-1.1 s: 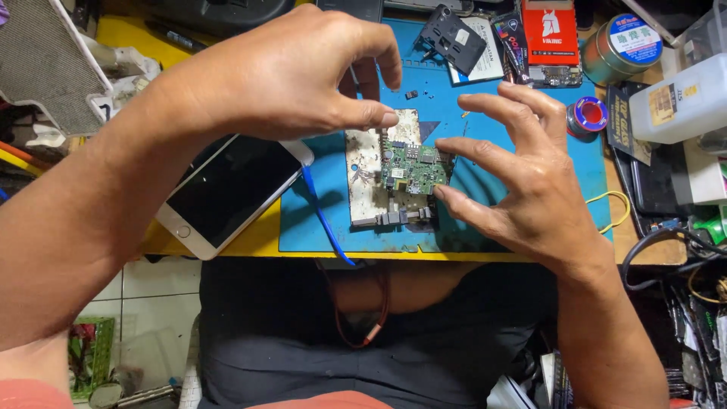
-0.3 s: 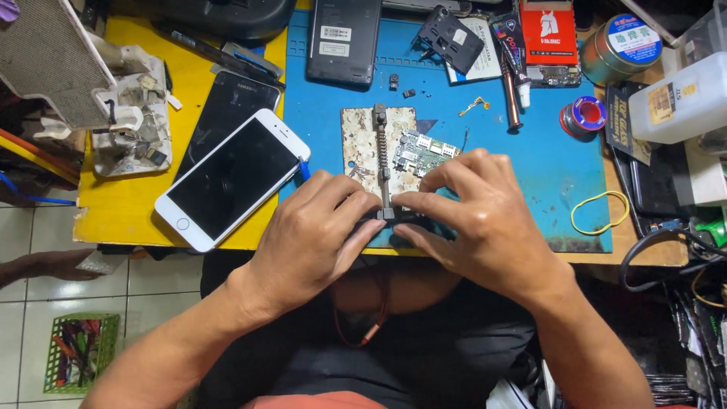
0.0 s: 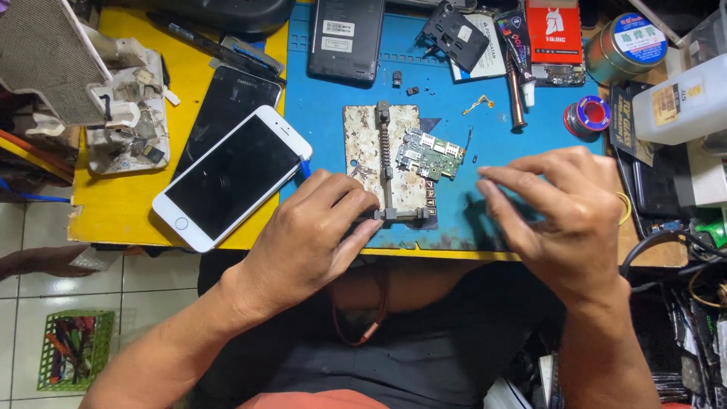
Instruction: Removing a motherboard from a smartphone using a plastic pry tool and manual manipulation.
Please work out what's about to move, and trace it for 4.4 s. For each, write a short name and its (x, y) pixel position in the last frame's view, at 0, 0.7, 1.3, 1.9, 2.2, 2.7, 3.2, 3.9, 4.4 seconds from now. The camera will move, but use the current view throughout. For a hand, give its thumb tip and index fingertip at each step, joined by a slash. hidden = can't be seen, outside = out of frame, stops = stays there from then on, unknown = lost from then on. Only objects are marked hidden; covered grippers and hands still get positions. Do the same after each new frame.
green smartphone motherboard: (429, 156) (431, 157) (404, 191) (388, 197) stops
left hand: (376, 222)/(369, 209) (368, 224)/(364, 209) (366, 220)/(359, 207) (360, 229)/(363, 175) (363, 226)/(367, 162) (369, 232)/(371, 150) (373, 227)/(378, 165) stops
right hand: (481, 181)/(483, 172) (451, 187)/(447, 160) (415, 216)/(424, 162) (396, 222)/(402, 174) (395, 215)/(403, 167) (390, 223)/(393, 175) (416, 228)/(428, 153) (421, 221)/(423, 204) (423, 222)/(423, 204)

